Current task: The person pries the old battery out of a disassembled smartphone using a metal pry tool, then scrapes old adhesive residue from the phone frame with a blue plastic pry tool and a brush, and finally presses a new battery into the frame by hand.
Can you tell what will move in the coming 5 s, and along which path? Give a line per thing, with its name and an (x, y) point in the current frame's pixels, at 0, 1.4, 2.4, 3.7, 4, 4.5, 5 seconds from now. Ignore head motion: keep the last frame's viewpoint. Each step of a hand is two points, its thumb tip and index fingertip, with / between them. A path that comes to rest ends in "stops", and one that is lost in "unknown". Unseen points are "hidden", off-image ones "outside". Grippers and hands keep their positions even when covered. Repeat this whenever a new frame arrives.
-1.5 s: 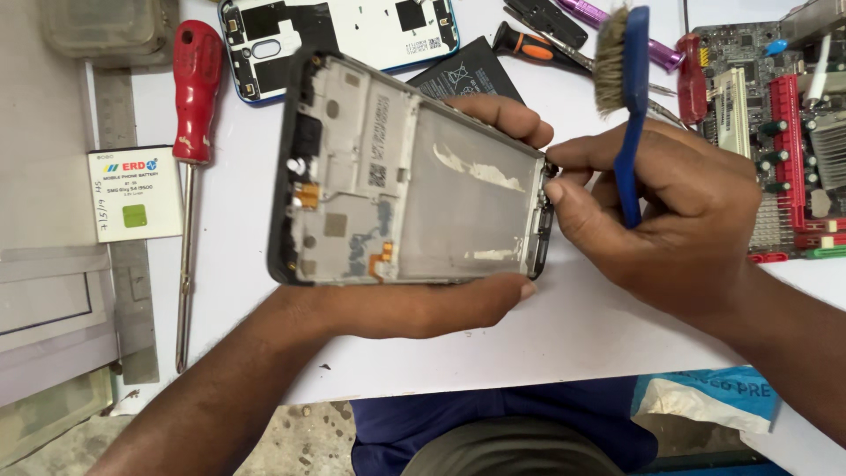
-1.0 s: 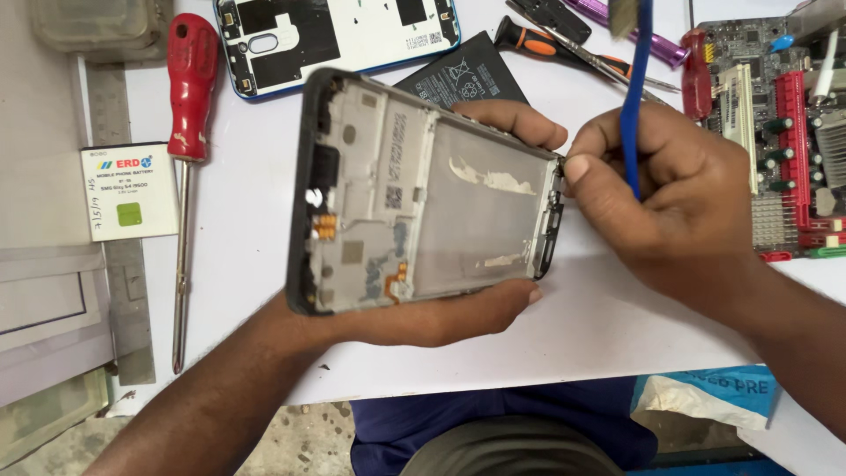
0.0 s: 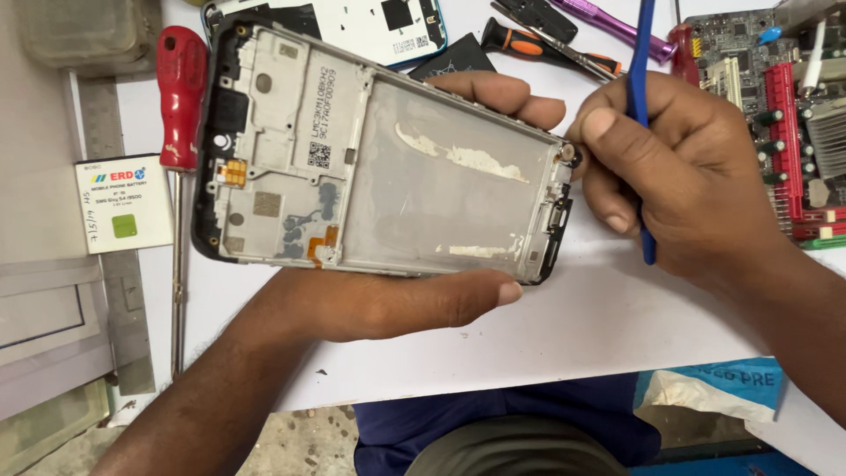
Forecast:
gray phone frame: (390, 159) (428, 120) (426, 143) (422, 136) (429, 139) stops
blue toothbrush: (638, 93) (659, 107) (654, 108) (644, 122) stops
left hand: (500, 287)/(500, 106) (475, 210)/(469, 132) (495, 242)/(494, 213) (492, 231)/(476, 186) (494, 231)/(485, 192) stops
right hand: (599, 115)/(582, 143) (635, 151)/(586, 160) (615, 171)/(594, 168) (619, 180)/(593, 175) (618, 182)/(591, 175) (614, 178)/(591, 169) (616, 177)/(594, 168)

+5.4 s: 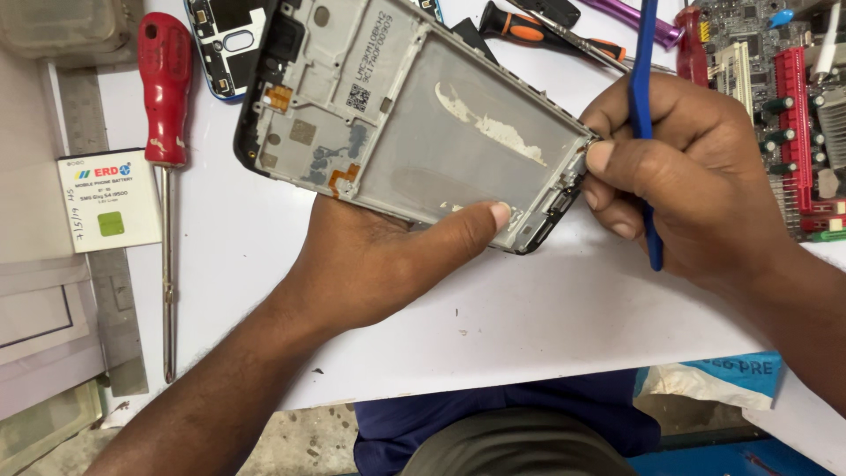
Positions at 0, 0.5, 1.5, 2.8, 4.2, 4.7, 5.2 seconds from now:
gray phone frame: (420, 123) (423, 115) (426, 112) (537, 99) (518, 206) stops
blue toothbrush: (641, 99) (650, 99) (657, 97) outside (728, 100) (751, 51) (734, 65)
black phone battery: (469, 36) (469, 36) (469, 36) (469, 36) (469, 36) (427, 88) (421, 101)
left hand: (491, 219)/(481, 180) (489, 211)/(476, 164) (482, 200)/(475, 133) (463, 192)/outside (460, 226)/(406, 165) (432, 148)/(372, 71) (439, 155)/(382, 44)
right hand: (607, 159)/(588, 152) (625, 167)/(593, 157) (624, 148)/(597, 151) outside/(672, 26) (786, 23)/(691, 90) (797, 26)/(704, 94) (768, 21)/(686, 87)

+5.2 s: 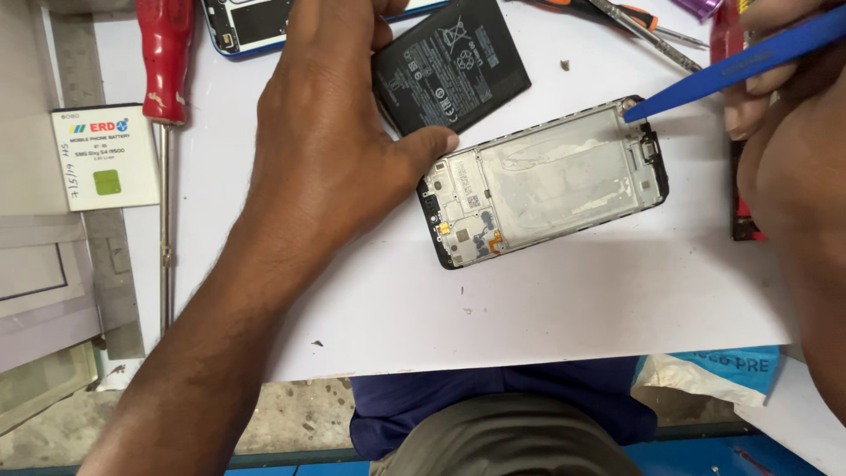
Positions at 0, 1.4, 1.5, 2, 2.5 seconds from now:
blue toothbrush: (780, 49) (813, 20) (770, 40) (716, 16) (725, 15)
black phone battery: (449, 69) (538, 94) (542, 121) (558, 87) (562, 81)
left hand: (458, 132)/(410, 5) (476, 109)/(492, 83) (491, 132)/(504, 99) (508, 166)/(513, 38) (451, 77)/(484, 50)
right hand: (824, 1)/(724, 71) (673, 129)/(656, 85) (628, 147)/(633, 124) (657, 66)/(638, 101) (660, 61)/(644, 95)

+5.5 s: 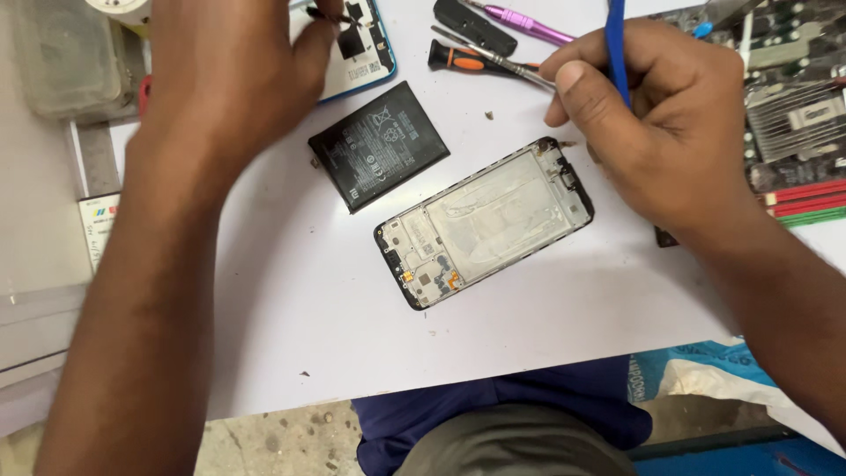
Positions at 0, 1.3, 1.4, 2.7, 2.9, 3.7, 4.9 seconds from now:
gray phone frame: (484, 222) (484, 222) (484, 222) (484, 222) (484, 222) (459, 239) (467, 243)
blue toothbrush: (616, 40) (588, 179) (590, 181) (597, 192) (572, 224) (550, 236) (557, 239)
right hand: (575, 70)/(560, 76) (518, 244)/(537, 219) (520, 246)/(539, 223) (537, 255)/(556, 237) (534, 283)/(552, 246) (518, 294)/(538, 254) (520, 294)/(543, 259)

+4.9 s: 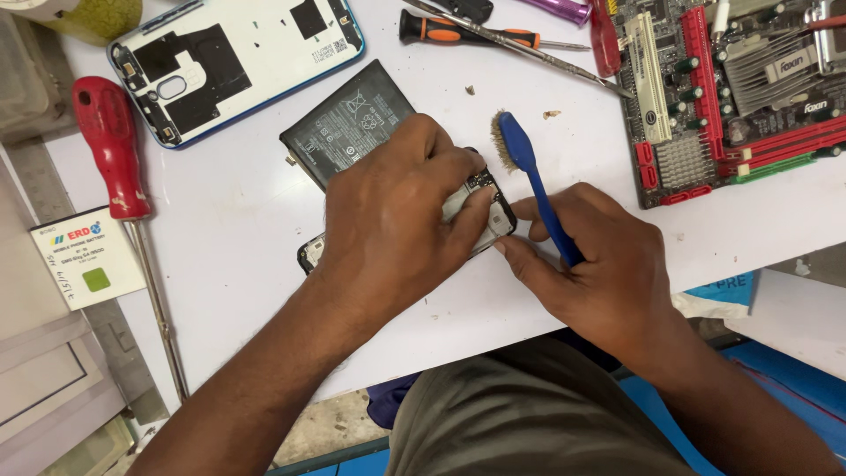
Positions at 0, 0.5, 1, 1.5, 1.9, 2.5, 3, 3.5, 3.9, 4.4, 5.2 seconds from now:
gray phone frame: (452, 208) (447, 211) (447, 211) (489, 233) (479, 234) (443, 167) (428, 265) (435, 264) (435, 271) (440, 273) (436, 278)
blue toothbrush: (539, 196) (550, 151) (540, 146) stops
small charging port circuit board: (482, 181) (487, 190) (487, 190) (513, 189) (512, 194) (535, 113) (491, 194) (494, 191) (498, 196) (509, 195) (506, 205)
left hand: (488, 196)/(473, 163) (479, 216)/(441, 142) (485, 258)/(463, 166) (503, 248)/(479, 166) (510, 259)/(476, 155) (418, 130)/(361, 72) (472, 194)/(454, 179) (469, 188)/(464, 172) (472, 188)/(469, 175) (480, 197)/(481, 191) (489, 212)/(474, 196)
right hand: (505, 249)/(523, 213) (543, 205)/(558, 152) (553, 177)/(571, 134) (527, 218)/(526, 181) (539, 212)/(513, 204) (555, 136)/(530, 136) (517, 208)/(489, 202) (521, 206)/(492, 199) (525, 208)/(494, 198) (548, 213)/(512, 203) (542, 226)/(510, 216)

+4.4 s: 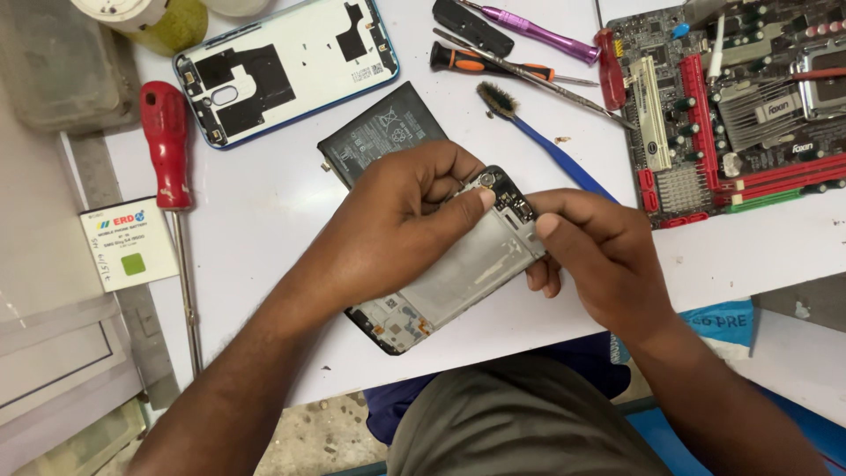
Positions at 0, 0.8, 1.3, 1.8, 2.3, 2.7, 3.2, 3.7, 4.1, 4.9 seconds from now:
gray phone frame: (447, 267) (442, 270) (485, 238) (487, 236) (431, 252) stops
black loudspeaker module: (473, 28) (473, 28) (473, 28) (473, 28) (473, 28) (456, 23) (457, 19) (454, 13) (468, 170) (487, 173)
left hand: (487, 197)/(488, 195) (494, 209)/(482, 198) (485, 270)/(477, 173) (471, 261)/(473, 171) (460, 192)/(432, 131) (412, 141)/(388, 116) (414, 144)/(393, 126) (416, 140)/(398, 126) (453, 146)/(448, 134) (427, 142)/(455, 141)
right hand: (549, 220)/(515, 211) (542, 232)/(513, 223) (531, 221)/(516, 204) (533, 213)/(525, 188) (546, 160)/(539, 134) (479, 42)/(494, 19) (475, 54)/(494, 24) (475, 35)/(484, 17) (496, 183)/(487, 182) (550, 175)/(512, 199)

